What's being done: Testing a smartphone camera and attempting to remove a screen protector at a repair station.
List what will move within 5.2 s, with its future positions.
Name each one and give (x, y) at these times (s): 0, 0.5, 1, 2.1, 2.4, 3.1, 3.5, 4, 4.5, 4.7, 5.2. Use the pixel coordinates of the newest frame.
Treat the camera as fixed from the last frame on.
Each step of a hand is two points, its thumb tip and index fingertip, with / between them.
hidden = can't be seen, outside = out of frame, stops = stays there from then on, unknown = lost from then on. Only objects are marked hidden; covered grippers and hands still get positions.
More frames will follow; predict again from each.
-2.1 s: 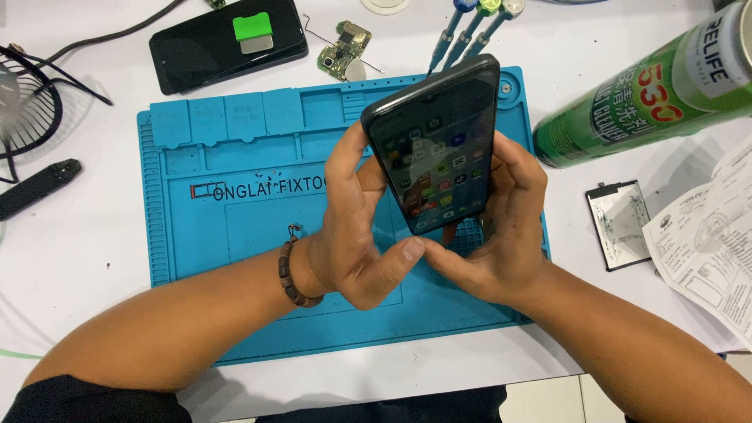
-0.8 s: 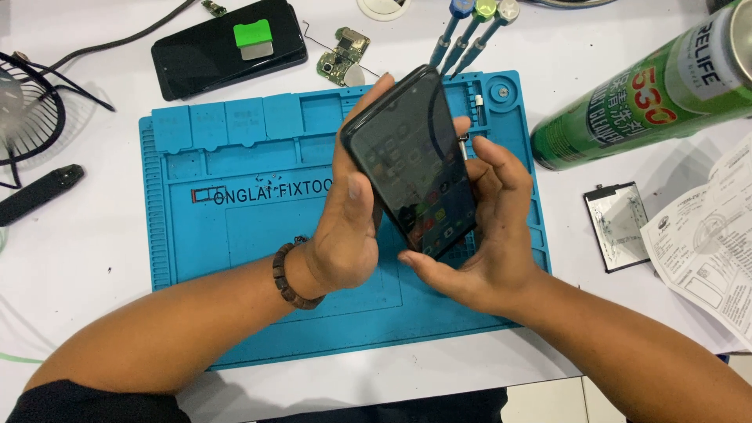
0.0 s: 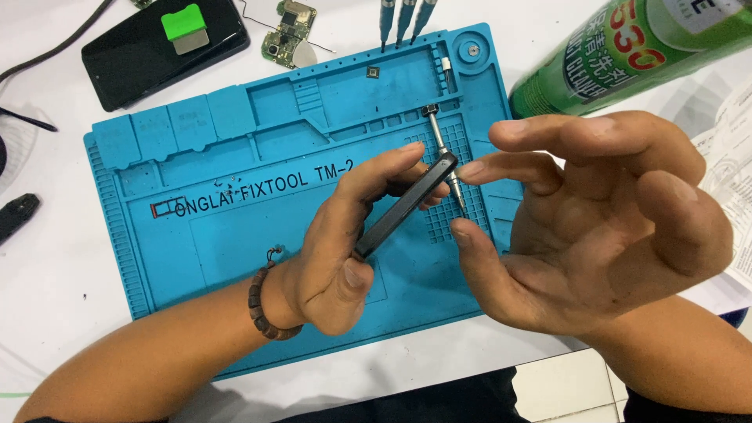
black smartphone: (405, 207) (404, 209) (403, 208) (415, 222) (418, 225) (423, 233) (425, 237) (426, 239) (430, 242) stops
left hand: (360, 266)/(409, 151) (368, 270)/(412, 155) (369, 271)/(417, 159) (386, 288)/(427, 172) (387, 290)/(429, 177) (390, 295)/(437, 182) (391, 297)/(440, 185) (391, 300)/(441, 187) stops
right hand: (468, 213)/(668, 187) (468, 217)/(671, 195) (467, 216)/(653, 198) (487, 204)/(660, 206) (492, 199)/(667, 205) (495, 197)/(668, 202) (497, 198)/(666, 206) (500, 197)/(662, 210) (504, 197)/(659, 214) (499, 199)/(654, 217) (498, 197)/(651, 214)

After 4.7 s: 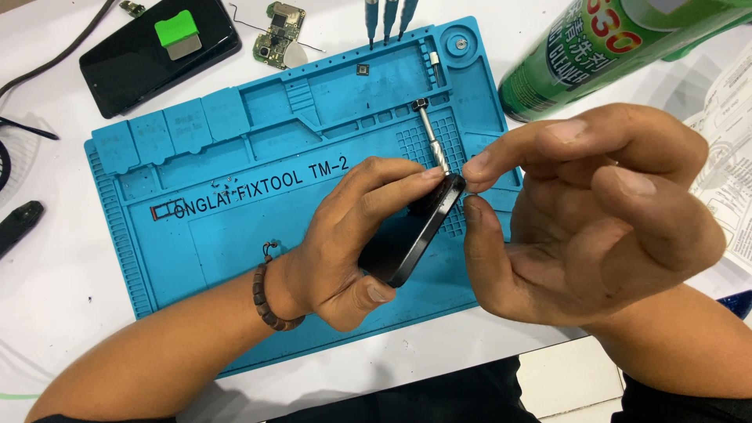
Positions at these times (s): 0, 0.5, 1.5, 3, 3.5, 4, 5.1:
black smartphone: (415, 230) (415, 232) (413, 234) (416, 239) (418, 238) (418, 221) (417, 212)
left hand: (383, 288)/(432, 178) (383, 287)/(432, 180) (382, 289)/(431, 180) (384, 294)/(437, 186) (386, 297)/(438, 184) (379, 278)/(436, 178) (376, 260)/(441, 175)
right hand: (482, 185)/(614, 189) (481, 184)/(611, 185) (523, 197)/(474, 217) (534, 170)/(473, 221) (536, 170)/(475, 220) (520, 163)/(472, 205) (517, 148)/(469, 195)

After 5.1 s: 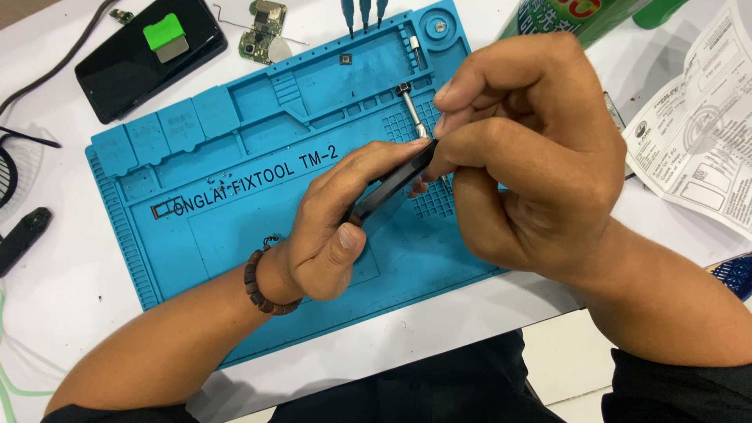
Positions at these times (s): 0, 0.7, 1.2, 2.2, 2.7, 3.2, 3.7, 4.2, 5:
black smartphone: (394, 182) (395, 184) (395, 186) (396, 189) (397, 190) (397, 191) (394, 208) (392, 292) (392, 289)
left hand: (354, 227)/(417, 147) (354, 229)/(421, 149) (354, 231)/(421, 150) (356, 235)/(423, 152) (356, 236)/(423, 153) (357, 236)/(420, 155) (367, 271)/(417, 152) (402, 385)/(449, 231) (375, 380)/(452, 273)
right hand: (484, 113)/(442, 162) (489, 115)/(446, 164) (487, 119)/(446, 167) (491, 117)/(452, 169) (492, 116)/(453, 170) (490, 117)/(454, 170) (498, 132)/(462, 188) (541, 277)/(524, 308) (521, 294)/(533, 329)

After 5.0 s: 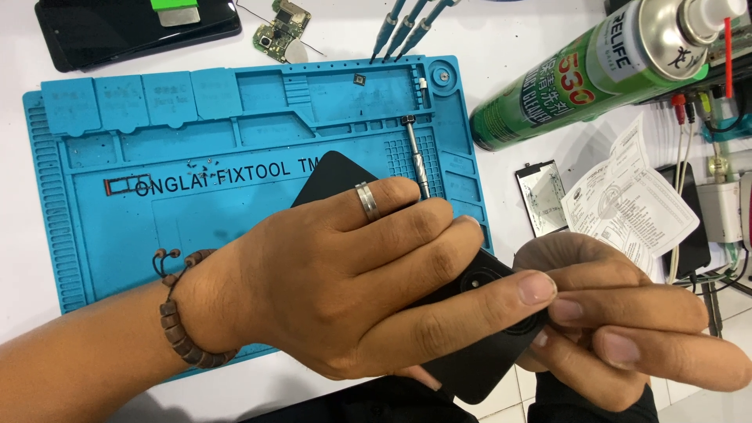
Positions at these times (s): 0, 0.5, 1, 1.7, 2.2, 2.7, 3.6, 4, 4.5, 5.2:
black smartphone: (441, 294) (437, 291) (438, 289) (445, 260) (438, 218) (442, 206) (441, 191) (438, 193) (440, 197) (440, 200)
left hand: (464, 368)/(534, 278) (453, 382)/(531, 274) (452, 379)/(517, 257) (437, 327)/(476, 181) (427, 274)/(449, 133) (429, 249)/(441, 124) (420, 227)/(439, 124) (418, 225)/(439, 124) (420, 228)/(443, 128) (420, 231)/(443, 130)
right hand: (552, 305)/(540, 338) (563, 298)/(576, 343) (532, 274)/(538, 319) (545, 250)/(512, 264) (527, 198)/(494, 214) (517, 186)/(494, 200) (476, 189)/(479, 189) (470, 179)/(480, 189) (477, 182)/(482, 196) (482, 187)/(483, 200)

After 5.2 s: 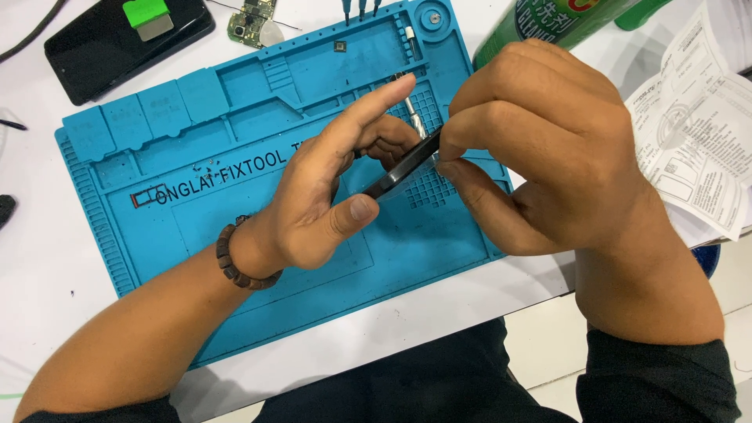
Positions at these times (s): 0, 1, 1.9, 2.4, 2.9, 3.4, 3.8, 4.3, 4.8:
right hand: (449, 141)/(454, 155) (452, 141)/(457, 157) (453, 148)/(459, 158) (454, 143)/(459, 159) (454, 146)/(462, 160) (456, 147)/(463, 161) stops

